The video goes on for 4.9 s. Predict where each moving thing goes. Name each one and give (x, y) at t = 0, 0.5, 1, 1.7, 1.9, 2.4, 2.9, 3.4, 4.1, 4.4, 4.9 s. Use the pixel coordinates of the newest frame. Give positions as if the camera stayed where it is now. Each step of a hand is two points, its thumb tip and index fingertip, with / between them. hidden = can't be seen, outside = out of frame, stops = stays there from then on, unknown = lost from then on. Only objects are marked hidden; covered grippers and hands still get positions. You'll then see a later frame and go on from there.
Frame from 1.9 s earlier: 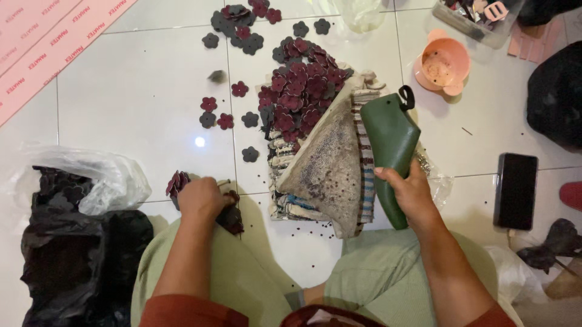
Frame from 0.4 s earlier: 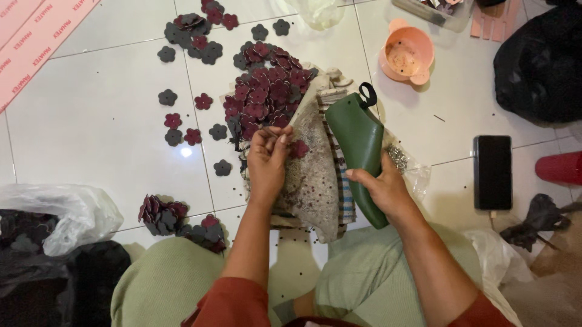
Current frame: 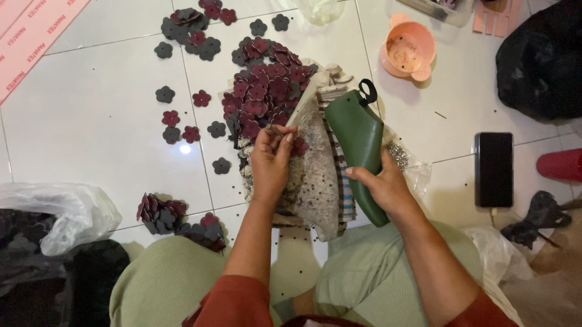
green shoe last: (357, 143) (357, 144) (471, 219) (337, 155) (376, 140) (348, 154) (343, 166) (356, 141) (355, 139) (353, 143) (350, 141)
thin metal hole punch: (280, 133) (299, 139) hidden hidden hidden hidden (254, 134) (292, 155) (290, 155) (284, 146) (209, 169)
maroon and grey flower cutout: (299, 146) (299, 146) (299, 146) (299, 146) (299, 146) (299, 146) (299, 146) (297, 146) (299, 146) (298, 145) (220, 165)
left hand: (289, 137)/(287, 134) (300, 146)/(302, 137) (304, 149)/(306, 137) (307, 150)/(309, 132) (308, 150)/(309, 132) (305, 143)/(305, 129) (266, 129)/(270, 123) (293, 157)/(287, 143) (285, 155)/(285, 137) (287, 148)/(284, 144) (216, 158)/(213, 150)
right hand: (351, 171)/(363, 147) (350, 174)/(365, 145) (353, 223)/(404, 157) (338, 197)/(364, 150) (361, 195)/(384, 153) (336, 190)/(372, 140) (345, 206)/(369, 160) (349, 164)/(362, 142) (342, 161)/(375, 129) (336, 167)/(375, 133) (345, 164)/(385, 143)

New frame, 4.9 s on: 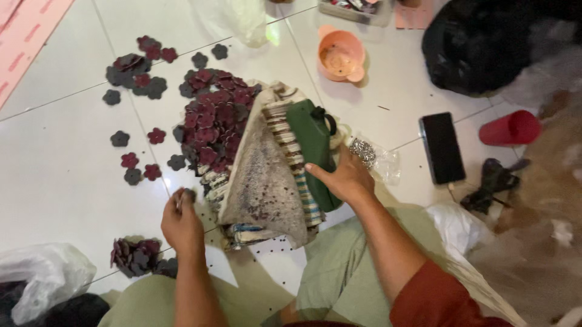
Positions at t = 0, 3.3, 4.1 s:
thin metal hole punch: (179, 201) hidden (134, 187)
right hand: (308, 170)/(344, 143) (396, 181)/(416, 152) (383, 186)/(406, 155)

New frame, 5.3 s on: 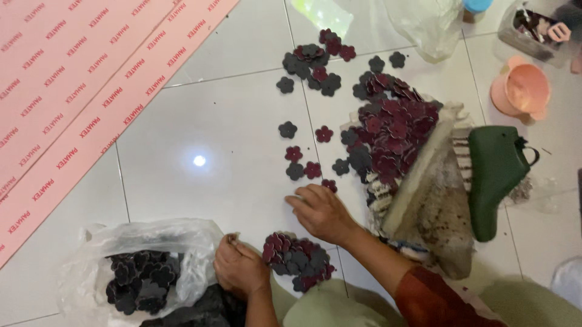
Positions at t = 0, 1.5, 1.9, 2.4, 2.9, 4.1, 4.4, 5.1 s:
thin metal hole punch: (234, 240) (225, 236) (220, 235) (228, 207) (238, 177) (389, 177) (386, 179) (389, 183)
small heap of flower cutouts: (297, 259) (315, 204) (325, 213) (325, 213) (322, 213) (328, 216) stops
left hand: (236, 242)/(229, 235) (228, 240)/(222, 233) (223, 238)/(220, 232) (229, 201)/(228, 191) (238, 168)/(233, 154) (395, 182)/(392, 166) (393, 184)/(391, 170) (397, 188)/(398, 173)
right hand: (300, 208)/(289, 196) (308, 244)/(301, 220) outside outside/(372, 304) (354, 240)/(348, 222) (472, 200)/(509, 189) (436, 205)/(487, 195) (436, 205)/(488, 195)

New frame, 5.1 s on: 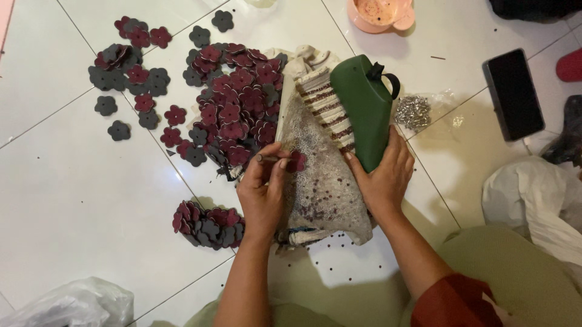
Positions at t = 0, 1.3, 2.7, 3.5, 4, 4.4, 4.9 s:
green shoe last: (365, 106) (400, 105) (378, 149) (340, 186) (373, 185) (366, 196) (356, 195)
thin metal hole punch: (273, 159) (310, 151) hidden (294, 151) (297, 153) (238, 176) (180, 199)
maroon and grey flower cutout: (296, 162) hidden hidden hidden (296, 152) (228, 161) (152, 172)
left hand: (283, 162)/(278, 145) (301, 162)/(303, 146) (305, 159)/(303, 145) (294, 152)/(296, 141) (303, 161)/(294, 144) (238, 147)/(223, 135) (198, 206)/(182, 210)
right hand: (348, 156)/(394, 126) (388, 181)/(429, 122) (380, 231)/(407, 169) (361, 231)/(385, 174) (375, 239)/(402, 189) (372, 240)/(395, 188) (363, 235)/(385, 183)

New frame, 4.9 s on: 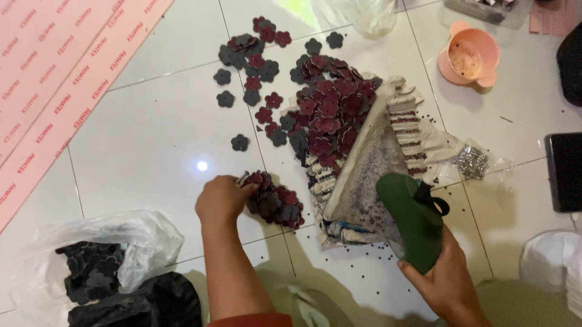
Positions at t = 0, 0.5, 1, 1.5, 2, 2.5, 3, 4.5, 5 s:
green shoe last: (412, 218) (406, 215) (399, 218) (419, 215) (421, 213) (420, 213) (427, 208) outside (422, 212)
thin metal hole punch: (243, 178) (229, 158) (289, 158) (354, 157) (354, 161) (354, 161) (380, 176) (388, 166) (381, 165)
maroon and grey flower cutout: hidden (239, 165) (379, 166) stops
left hand: (256, 189)/(239, 189) (240, 167)/(235, 166) (363, 177)/(371, 165) (354, 164)/(358, 152) (360, 167)/(360, 162) (363, 168)/(367, 161) (370, 183)/(384, 167) (377, 181)/(387, 163) (377, 172)/(384, 157)
right hand: (401, 261)/(433, 220) (398, 260)/(429, 218) (396, 266)/(435, 223) (407, 265)/(444, 228) (404, 263)/(440, 230) (403, 263)/(439, 230) (418, 264)/(452, 225) (462, 275)/(515, 211) (420, 257)/(463, 212)

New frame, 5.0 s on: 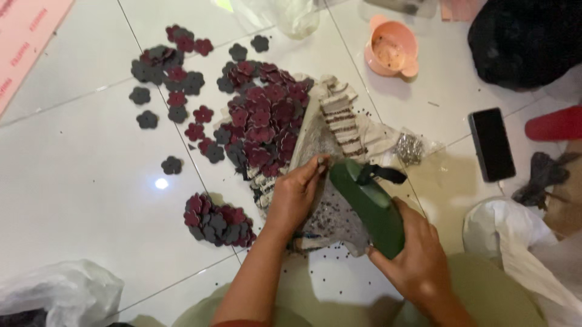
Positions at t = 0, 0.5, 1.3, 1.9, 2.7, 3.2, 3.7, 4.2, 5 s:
green shoe last: (367, 204) (357, 204) (369, 198) (365, 196) (361, 196) (356, 198) (360, 201) stops
thin metal hole punch: (323, 164) (278, 151) (237, 143) (190, 185) (186, 183) (312, 172) (288, 149) (294, 155) (314, 164)
maroon and grey flower cutout: (318, 172) (318, 172) (249, 128) hidden hidden hidden hidden hidden hidden
left hand: (320, 172)/(324, 156) (287, 156)/(290, 145) (250, 152)/(240, 145) (200, 204)/(195, 196) (196, 195)/(192, 195) (304, 177)/(309, 165) (289, 155)/(293, 146) (298, 161)/(297, 153) (312, 172)/(316, 160)
right hand: (372, 249)/(403, 199) (361, 250)/(389, 202) (364, 241)/(391, 197) (359, 238)/(385, 197) (356, 240)/(382, 195) (353, 243)/(385, 197) (360, 248)/(391, 201) stops

